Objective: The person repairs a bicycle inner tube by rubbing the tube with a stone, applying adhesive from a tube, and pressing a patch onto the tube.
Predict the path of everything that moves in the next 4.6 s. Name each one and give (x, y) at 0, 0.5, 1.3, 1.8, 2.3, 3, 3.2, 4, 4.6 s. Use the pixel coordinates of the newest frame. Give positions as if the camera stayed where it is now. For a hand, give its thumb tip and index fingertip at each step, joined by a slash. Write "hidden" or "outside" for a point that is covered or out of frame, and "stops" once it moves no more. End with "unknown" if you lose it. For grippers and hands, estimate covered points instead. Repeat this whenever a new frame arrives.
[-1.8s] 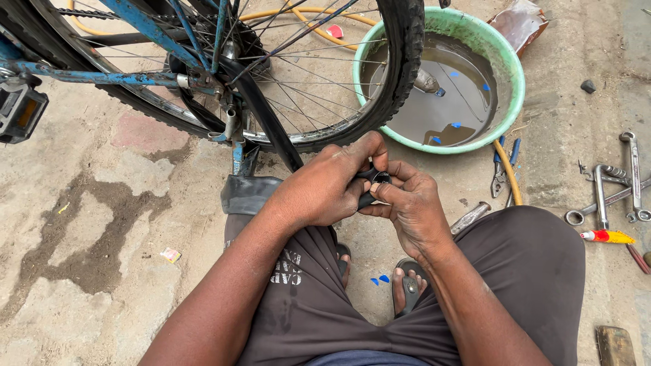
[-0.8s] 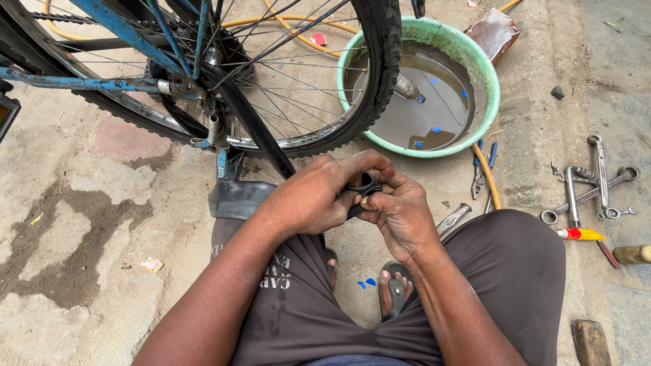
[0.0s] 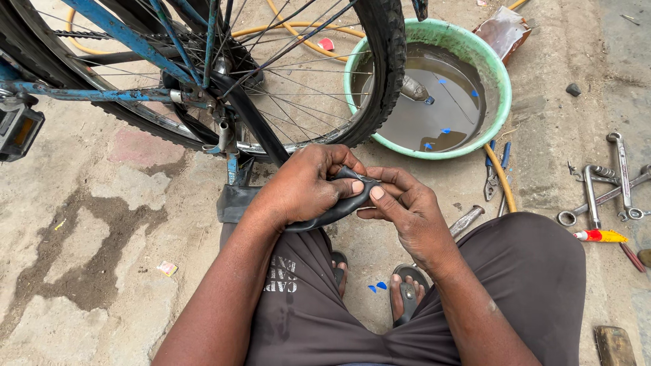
black rubber inner tube: (344, 205) (341, 203) (344, 205) (346, 203) (355, 207) stops
left hand: (359, 189)/(358, 179) (356, 186)/(357, 178) (363, 186)/(360, 177) (361, 182)/(362, 179) (368, 197)/(363, 189) (358, 211)/(360, 198) stops
right hand: (374, 188)/(365, 174) (372, 189)/(365, 176) (377, 191)/(391, 166) (377, 192)/(394, 179) (384, 191)/(404, 172) (375, 205)/(390, 180) (374, 201)/(396, 178) stops

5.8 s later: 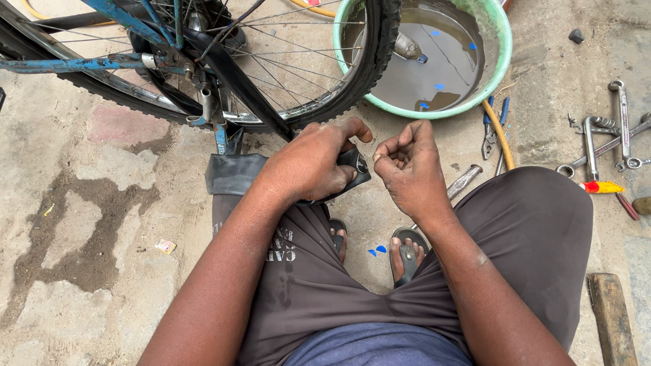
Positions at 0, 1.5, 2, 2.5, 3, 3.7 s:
black rubber inner tube: (356, 170) (352, 169) (351, 170) (360, 167) (364, 154) (355, 159)
left hand: (349, 177)/(364, 136) (351, 177)/(361, 133) (352, 178)/(362, 135) (352, 174)/(362, 132) (356, 184)/(343, 135) (350, 187)/(339, 208)
right hand: (380, 159)/(399, 143) (370, 163)/(391, 148) (368, 168)/(389, 148) (399, 151)/(409, 143) (417, 142)/(365, 127) (340, 172)/(349, 163)

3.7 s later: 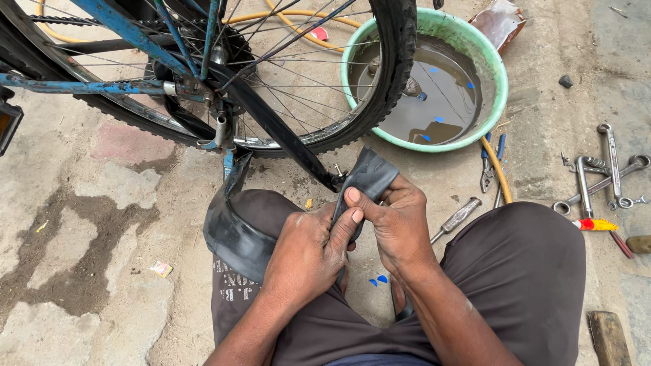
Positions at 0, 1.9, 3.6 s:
black rubber inner tube: (364, 183) (331, 78) (323, 98)
left hand: (360, 210)/(347, 230) outside unknown
right hand: (349, 195)/(356, 186) (476, 165)/(484, 156) (404, 129)/(405, 120)

